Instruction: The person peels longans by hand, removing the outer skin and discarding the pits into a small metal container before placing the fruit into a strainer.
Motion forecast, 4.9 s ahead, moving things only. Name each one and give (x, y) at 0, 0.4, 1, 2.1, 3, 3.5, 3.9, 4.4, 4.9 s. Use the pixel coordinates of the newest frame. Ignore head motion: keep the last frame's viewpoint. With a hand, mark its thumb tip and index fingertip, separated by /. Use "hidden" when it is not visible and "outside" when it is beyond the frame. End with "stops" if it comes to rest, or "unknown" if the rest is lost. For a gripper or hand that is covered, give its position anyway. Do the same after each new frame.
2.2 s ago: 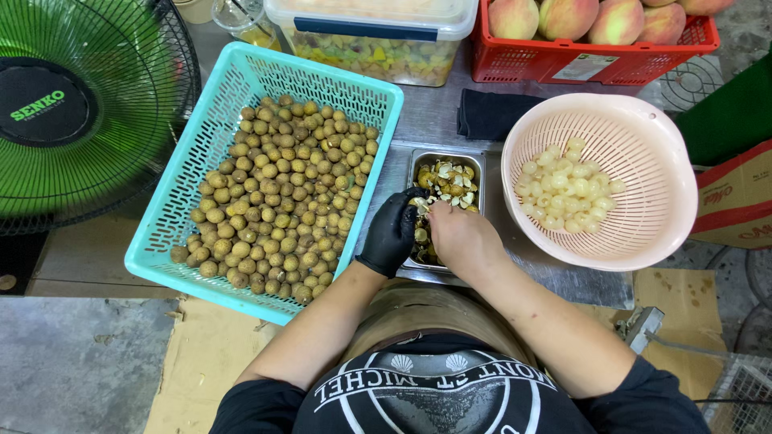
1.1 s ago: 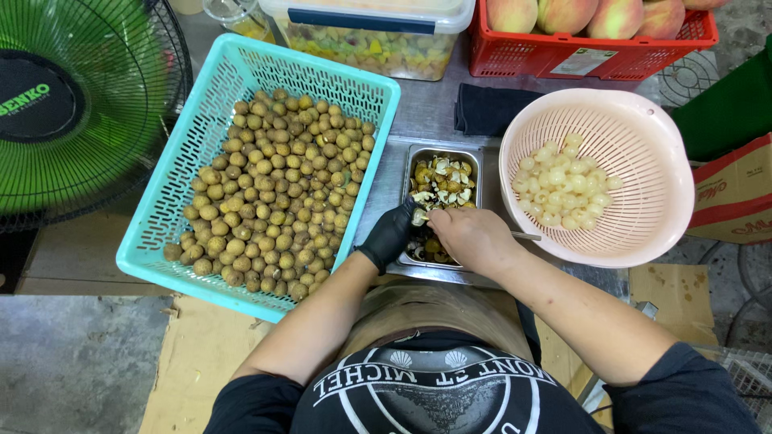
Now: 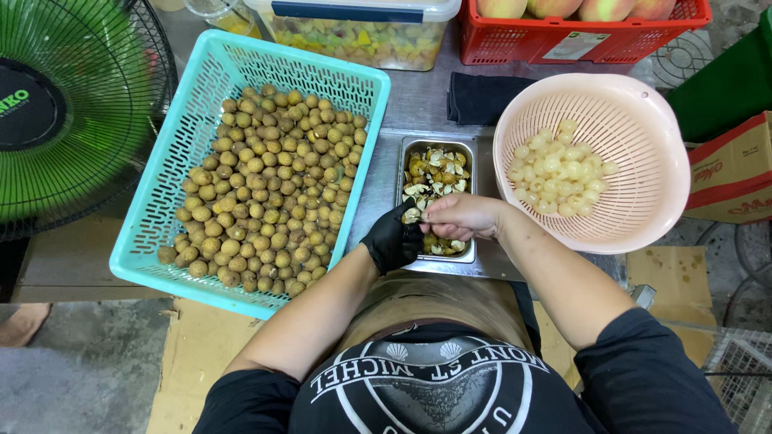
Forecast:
small metal paring knife: (428, 221) (448, 195) (440, 199) (453, 193) (521, 186) (489, 225) (495, 244) (445, 234) (527, 218)
longan: (411, 216) (413, 197) (412, 187) (440, 204) (442, 199) hidden hidden hidden hidden
longan: hidden hidden hidden hidden hidden hidden hidden (321, 176) (417, 195)
left hand: (412, 199)/(417, 227) (407, 193)/(415, 193) (404, 189)/(413, 176) (434, 197)/(443, 185) (437, 214)/(454, 203) (448, 130)/(436, 90) (238, 192)/(216, 171) (325, 187)/(323, 156) (409, 193)/(426, 189)
right hand: (428, 217)/(427, 230) (436, 203)/(435, 201) (427, 203)/(430, 193) (448, 197)/(450, 189) (509, 182)/(505, 185) (477, 228)/(475, 217) (481, 249)/(476, 239) (440, 235)/(427, 228) (448, 216)/(416, 183)

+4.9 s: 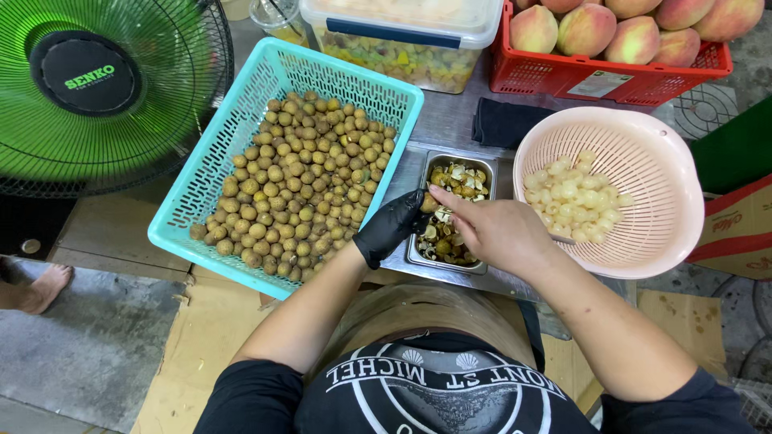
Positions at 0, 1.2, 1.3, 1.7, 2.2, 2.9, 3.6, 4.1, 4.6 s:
small metal paring knife: (531, 230) (455, 206) (452, 213) (450, 211) (526, 253) (522, 241) (441, 227) (440, 221) (464, 206)
longan: (428, 203) (430, 199) (430, 198) (432, 203) (426, 226) (424, 235) (428, 223) (424, 213) (438, 208)
left hand: (421, 199)/(438, 198) (426, 204)/(436, 189) (426, 202)/(434, 186) (431, 212)/(434, 188) (423, 204)/(435, 225) (430, 210)/(429, 242) (421, 202)/(431, 224) (412, 196)/(433, 210) (435, 217)/(439, 198)
right hand: (457, 222)/(430, 187) (457, 222)/(457, 211) (456, 222)/(451, 213) (451, 217)/(452, 208) (445, 229)/(455, 233) (451, 243)/(447, 234) (441, 227)/(433, 241) (445, 221)/(436, 233) (450, 216)/(459, 203)

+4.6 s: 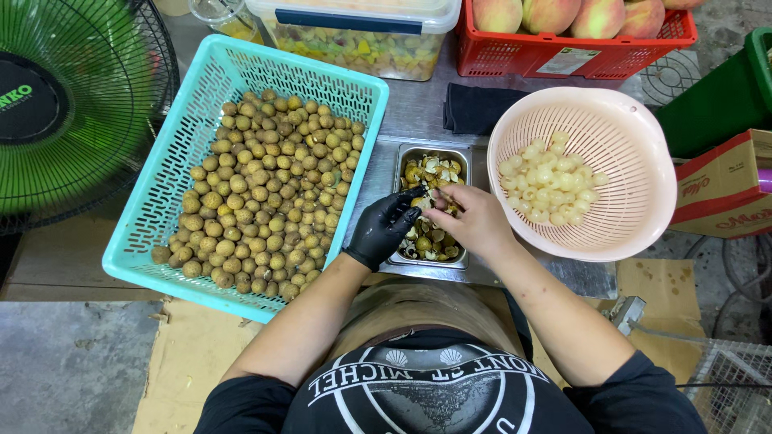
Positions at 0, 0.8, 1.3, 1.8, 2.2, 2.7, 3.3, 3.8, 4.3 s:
small metal paring knife: (444, 199) (425, 204) (439, 195) (444, 196) (449, 192) (438, 212) (431, 215) (443, 227) (446, 242)
longan: (419, 203) (414, 200) (397, 188) (426, 202) (430, 206) (431, 219) (433, 213) (438, 227) (440, 238)
left hand: (416, 212)/(418, 191) (413, 215)/(417, 198) (394, 186)/(404, 179) (416, 205)/(422, 188) (419, 194)/(424, 183) (428, 204)/(437, 192) (436, 218)/(435, 204) (443, 214)/(452, 218) (440, 230)/(447, 234)
right hand: (430, 210)/(439, 196) (427, 210)/(424, 201) (426, 194)/(429, 199) (434, 199)/(433, 192) (438, 199)/(433, 196) (436, 212)/(433, 204) (435, 230)/(432, 211) (440, 230)/(437, 221) (441, 239)/(438, 235)

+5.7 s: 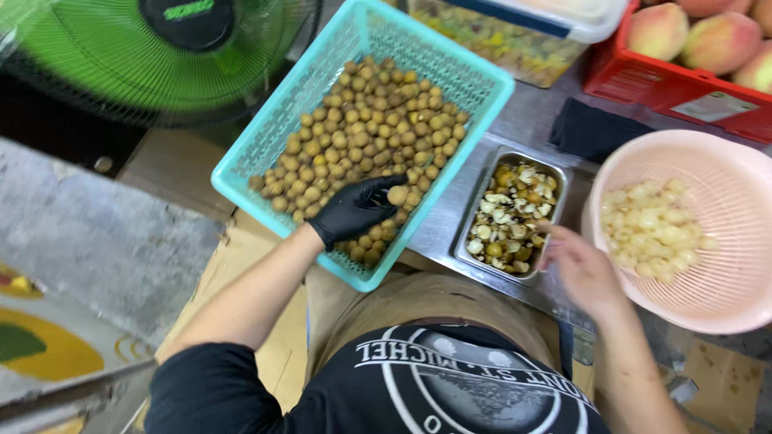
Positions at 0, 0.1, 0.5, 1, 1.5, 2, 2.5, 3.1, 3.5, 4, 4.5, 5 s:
small metal paring knife: (545, 245) (531, 245) (568, 255) (626, 271) (597, 268) (521, 202) (517, 200) (518, 209) (518, 213) (601, 271) (606, 268) (515, 231)
longan: (398, 194) (426, 186) (489, 183) (506, 193) (504, 200) (501, 186) (504, 187) (509, 205) (507, 210) (501, 220) (499, 225) (506, 228)
left hand: (394, 216)/(404, 186) (423, 206)/(436, 167) (487, 187)/(497, 178) (493, 191)/(507, 185) (499, 195)/(504, 198) (495, 191)/(506, 175) (501, 198)/(507, 175) (507, 208)/(514, 195) (504, 208)/(510, 200) (509, 203)/(510, 230) (504, 204)/(490, 227) (509, 216)/(498, 225)
right hand: (557, 249)/(542, 243) (531, 251)/(519, 226) (528, 223)/(522, 182) (529, 217)/(519, 181) (521, 211)/(516, 187) (525, 212)/(525, 205) (521, 207)/(516, 203) (526, 227)/(530, 229) (520, 224)/(530, 231) (523, 228)/(535, 233) (526, 239)/(528, 233) (519, 233)/(520, 247)

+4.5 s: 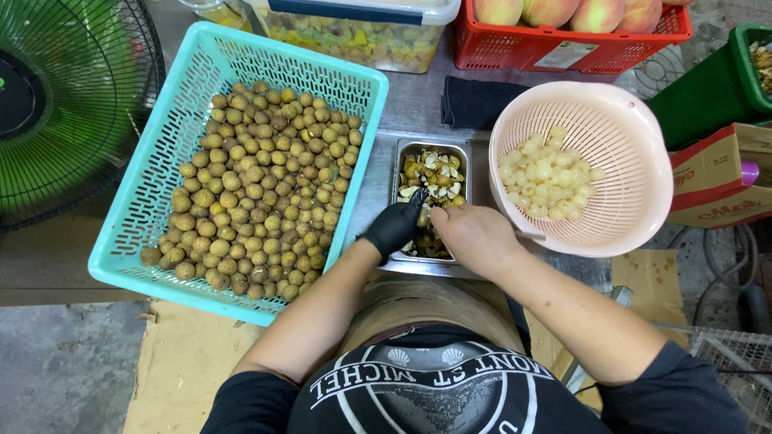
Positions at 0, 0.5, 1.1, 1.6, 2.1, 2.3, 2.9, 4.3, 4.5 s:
small metal paring knife: (519, 234) (435, 221) (431, 218) (431, 218) (453, 201) (455, 189) (457, 188) (442, 196) (439, 199)
longan: (423, 217) (429, 218) (421, 210) (421, 211) (430, 196) (430, 194) (422, 188) (420, 191) (416, 191)
left hand: (421, 196)/(417, 221) (427, 207)/(422, 218) (419, 186)/(427, 220) (414, 191)/(421, 222) (419, 189)/(424, 188) (426, 202)/(432, 182) (412, 191)/(419, 184) stops
right hand: (445, 227)/(445, 221) (439, 223)/(444, 235) (435, 215)/(429, 229) (433, 217)/(431, 230) (443, 205)/(445, 211) (443, 193)/(447, 180) (443, 189)/(444, 188) (433, 202)/(434, 184) (434, 206)/(435, 189)

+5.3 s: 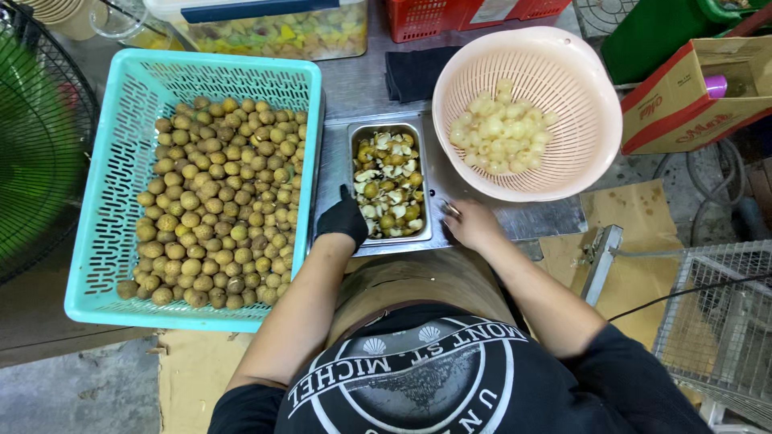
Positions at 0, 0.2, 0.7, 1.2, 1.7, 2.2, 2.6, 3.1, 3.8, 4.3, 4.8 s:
small steel pan of peels: (390, 181) (388, 184) (353, 214) (358, 192) stops
small metal paring knife: (451, 211) (436, 189) (414, 221) (424, 225) (391, 218) (427, 210) (470, 202) (452, 207) (377, 174) (363, 180) (365, 195)
longan: hidden hidden hidden hidden hidden (335, 171) (352, 178) (355, 181) (345, 167) (350, 172) (358, 193)
left hand: (356, 218)/(341, 182) (354, 218)/(340, 196) (139, 192)/(135, 179) (183, 152)/(160, 125) (220, 112)/(210, 95) (322, 170)/(343, 165) (340, 180)/(356, 170) (347, 179)/(360, 172) (340, 174)/(345, 152) (350, 181)/(350, 160) (343, 171)/(364, 192)
right hand: (442, 221)/(445, 205) (434, 199)/(438, 180) (403, 229)/(403, 209) (410, 235)/(411, 202) (394, 220)/(384, 212) (365, 197)/(338, 162) (372, 202)/(341, 174) (366, 197)/(344, 173) (380, 185)/(379, 175) (368, 187)/(363, 182) (363, 200)/(376, 195)

